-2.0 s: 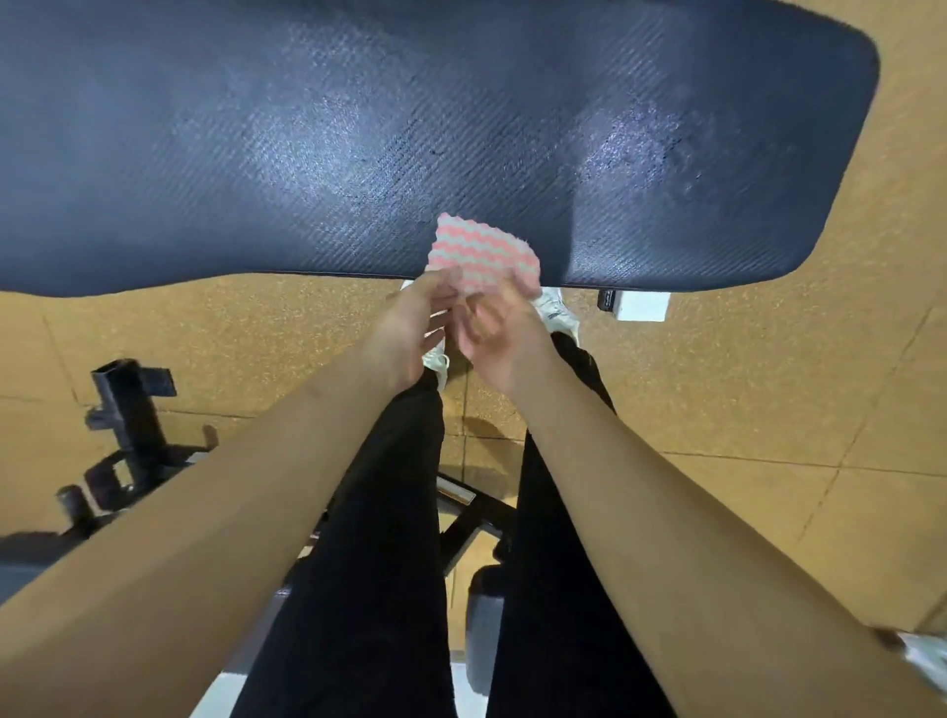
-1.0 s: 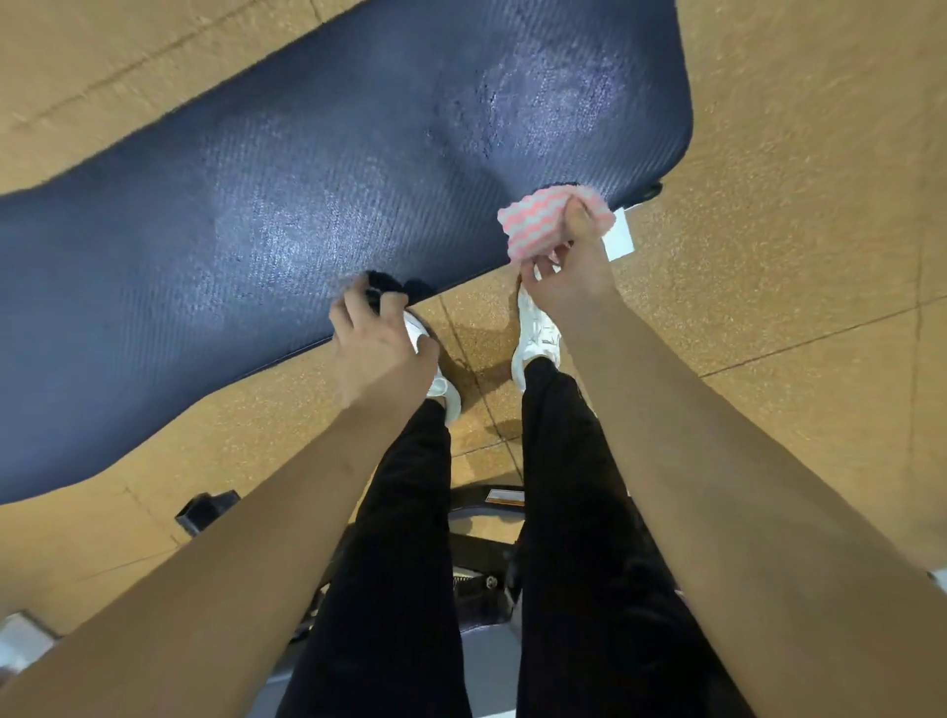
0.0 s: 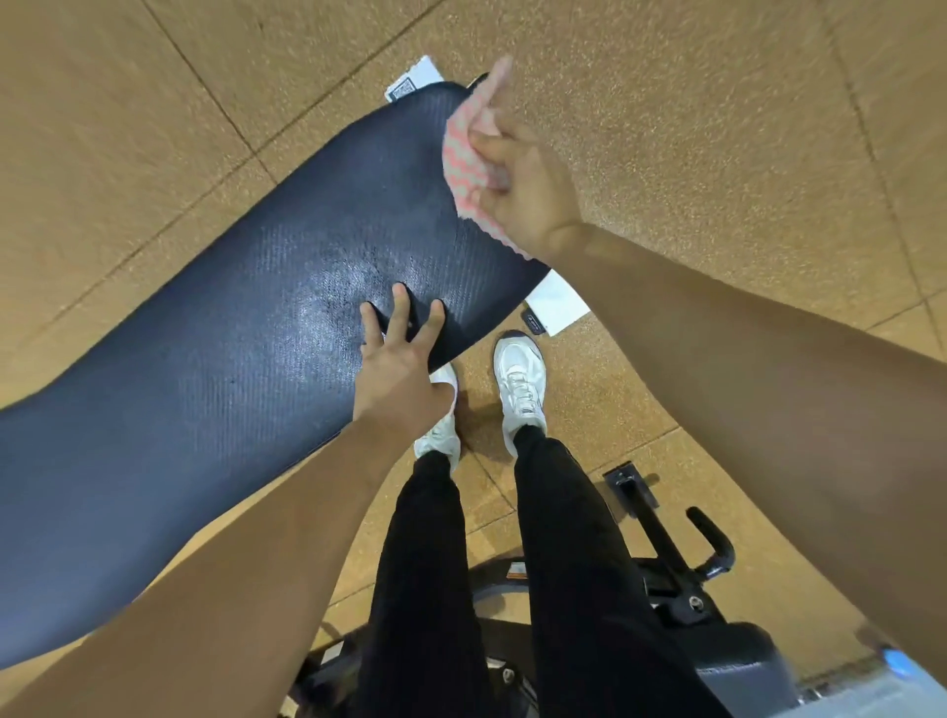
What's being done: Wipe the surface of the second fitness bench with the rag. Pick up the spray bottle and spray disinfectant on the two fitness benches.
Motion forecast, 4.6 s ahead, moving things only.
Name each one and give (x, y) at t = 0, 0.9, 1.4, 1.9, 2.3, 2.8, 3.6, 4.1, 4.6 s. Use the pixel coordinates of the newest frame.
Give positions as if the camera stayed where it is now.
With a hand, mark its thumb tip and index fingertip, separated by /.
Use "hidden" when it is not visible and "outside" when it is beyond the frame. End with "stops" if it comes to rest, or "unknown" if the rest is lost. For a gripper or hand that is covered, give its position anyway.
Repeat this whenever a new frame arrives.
pink and white striped rag: (471, 160) (468, 285) stops
white and teal spray bottle: hidden hidden (939, 654) (939, 654) (939, 654) (939, 654) (939, 654) outside outside
left hand: (437, 380)/(433, 301) (381, 413)/(392, 393) (936, 610)/(839, 588) outside outside outside outside outside outside
right hand: (484, 194)/(470, 143) (507, 366)/(511, 321) outside outside outside outside outside outside outside

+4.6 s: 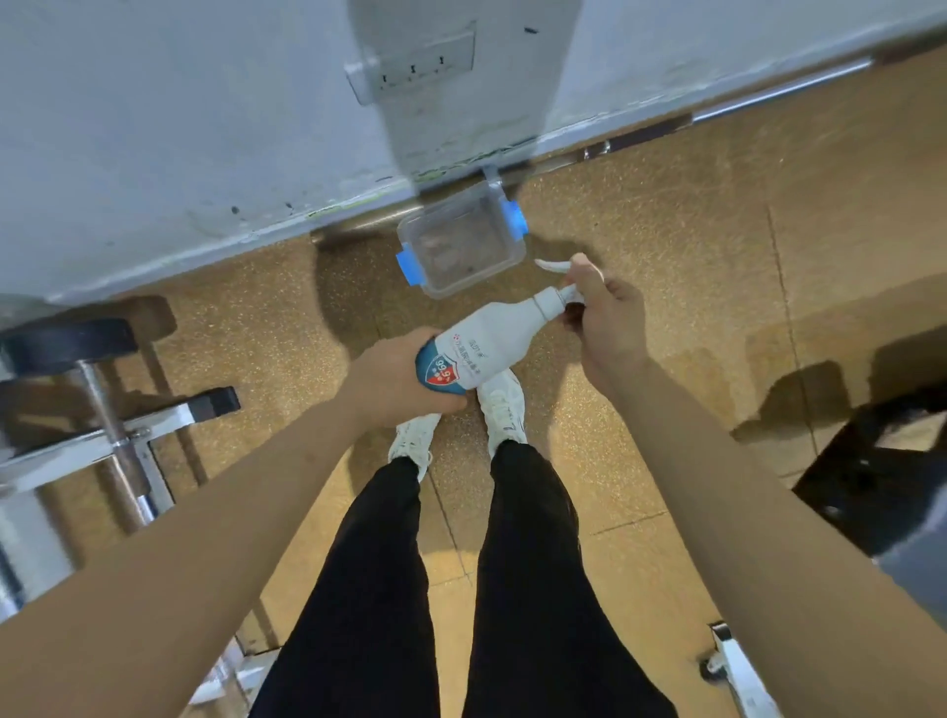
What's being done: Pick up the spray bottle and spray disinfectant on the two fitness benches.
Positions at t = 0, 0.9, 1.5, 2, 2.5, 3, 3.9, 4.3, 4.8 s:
white and teal spray bottle: (493, 338) outside outside outside outside outside outside outside outside
left hand: (468, 405)/(450, 348) outside outside outside outside outside outside outside outside
right hand: (572, 261)/(563, 291) outside outside outside outside outside outside outside outside

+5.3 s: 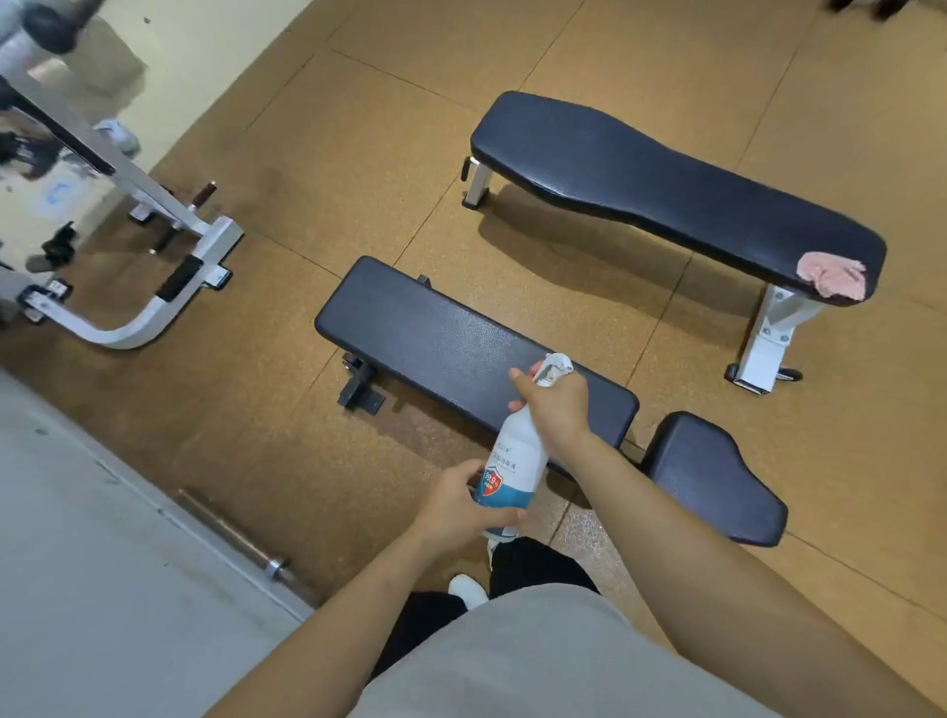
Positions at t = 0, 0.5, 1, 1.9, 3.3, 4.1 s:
white and teal spray bottle: (516, 454) (467, 418) (397, 442) (442, 530) (308, 395) (269, 375)
left hand: (524, 512)/(505, 469) (470, 474)/(458, 434) (373, 497)/(391, 450) (396, 580)/(427, 523) (262, 429)/(303, 399) (218, 407)/(258, 380)
right hand: (512, 374)/(529, 377) (463, 352)/(479, 340) (425, 370)/(436, 381) (504, 474)/(512, 487) (361, 340)/(367, 354) (318, 327)/(336, 338)

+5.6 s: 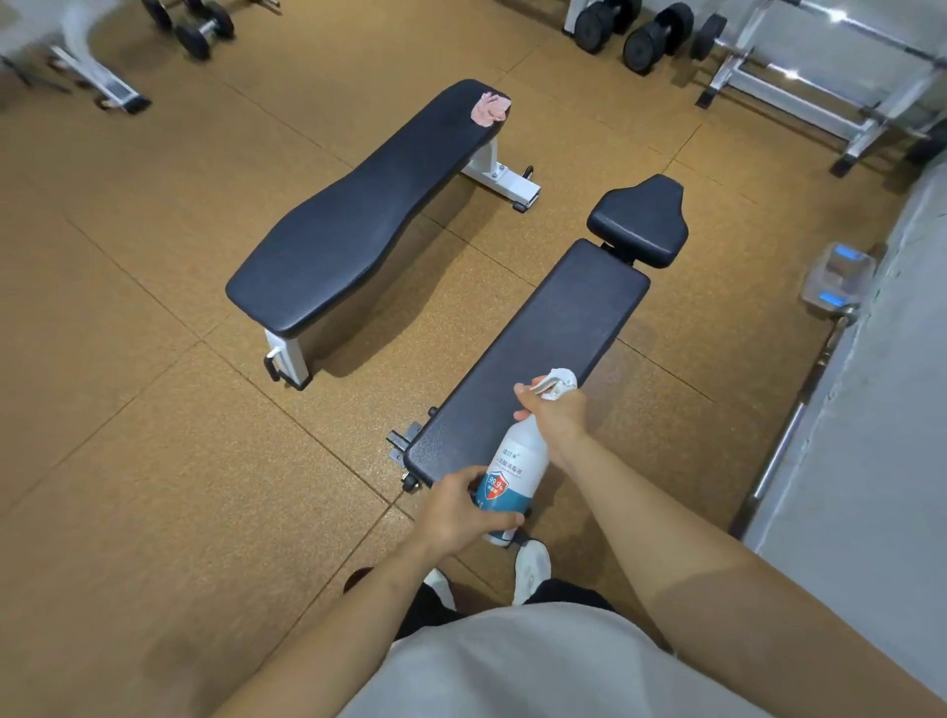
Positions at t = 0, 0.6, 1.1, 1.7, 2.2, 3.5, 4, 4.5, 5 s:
white and teal spray bottle: (518, 460) (434, 437) (378, 452) (418, 462) (401, 412) (174, 231) (201, 201) (152, 163) (119, 129)
left hand: (524, 515)/(500, 477) (405, 485)/(417, 450) (334, 496)/(360, 469) (376, 500)/(398, 471) (363, 450)/(385, 426) (145, 253)/(163, 250) (165, 215)/(182, 216) (110, 171)/(139, 170) (70, 131)/(117, 135)
right hand: (517, 388)/(532, 388) (463, 373)/(475, 384) (422, 395)/(431, 408) (466, 407)/(477, 419) (429, 361)/(453, 360) (202, 197)/(210, 192) (236, 166)/(242, 176) (197, 139)/(197, 142) (163, 106)/(167, 117)

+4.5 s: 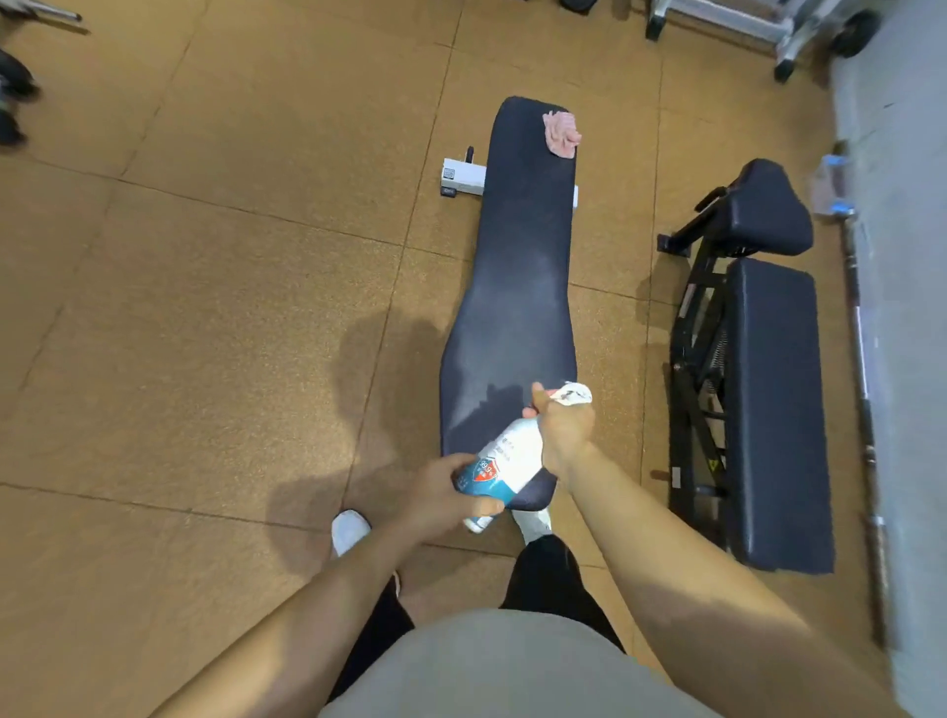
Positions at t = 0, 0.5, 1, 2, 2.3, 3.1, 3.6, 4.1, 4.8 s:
pink and white striped rag: (561, 133) (561, 133) (561, 133) (561, 133) (561, 133) (561, 133) (561, 133) (560, 138) (503, 39)
white and teal spray bottle: (511, 457) (450, 439) (465, 344) (476, 138) (460, 79) (511, 45) (522, 94) (509, 122) (486, 63)
left hand: (501, 510)/(481, 472) (424, 493)/(423, 442) (438, 375)/(438, 345) (441, 153)/(456, 152) (428, 83)/(443, 83) (483, 27)/(495, 44) (530, 65)/(530, 74) (535, 125)/(546, 139) (498, 35)/(498, 31)
right hand: (530, 390)/(540, 396) (486, 374)/(494, 385) (506, 301)/(517, 305) (529, 105)/(534, 115) (501, 48)/(517, 69) (555, 47)/(564, 56) (558, 93)/(565, 92) (543, 132)/(543, 130) (528, 68)/(524, 74)

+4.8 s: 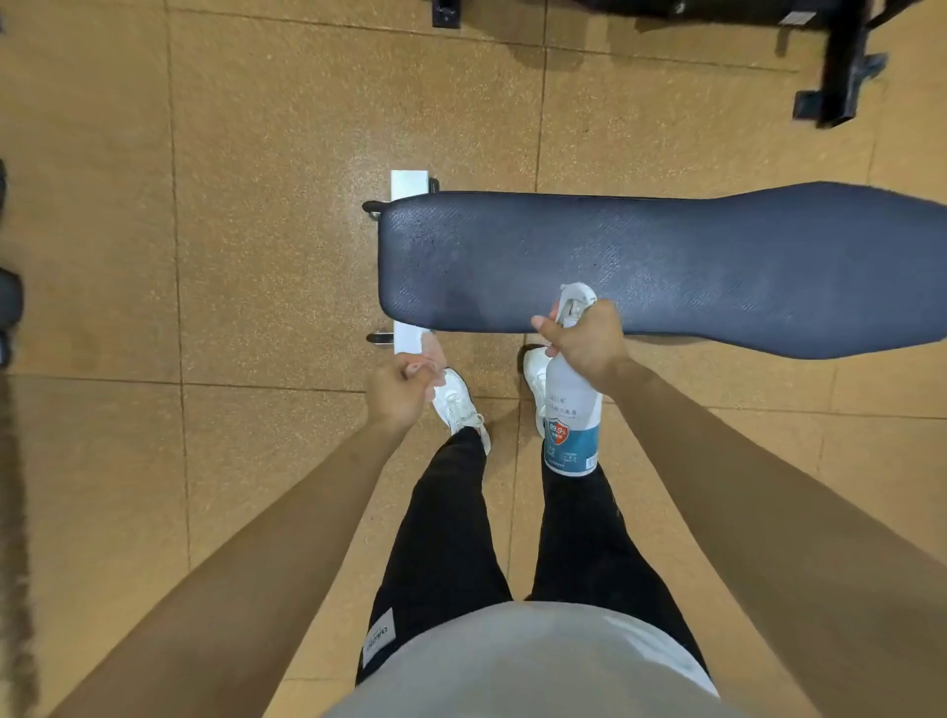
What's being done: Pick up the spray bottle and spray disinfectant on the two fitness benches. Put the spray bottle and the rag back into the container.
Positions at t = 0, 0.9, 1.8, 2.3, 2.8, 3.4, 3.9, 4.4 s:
pink and white striped rag: (426, 358) (664, 489) (681, 508) (356, 580) (25, 579) outside outside outside
white and teal spray bottle: (573, 397) (844, 486) (835, 578) (519, 587) (145, 609) outside outside outside
left hand: (428, 370)/(437, 374) (670, 487)/(663, 484) (693, 512)/(684, 503) (351, 587)/(368, 578) outside outside outside outside
right hand: (537, 320)/(552, 326) (916, 406)/(916, 425) (856, 491)/(864, 495) (481, 492)/(516, 486) (69, 491)/(73, 522) outside outside outside

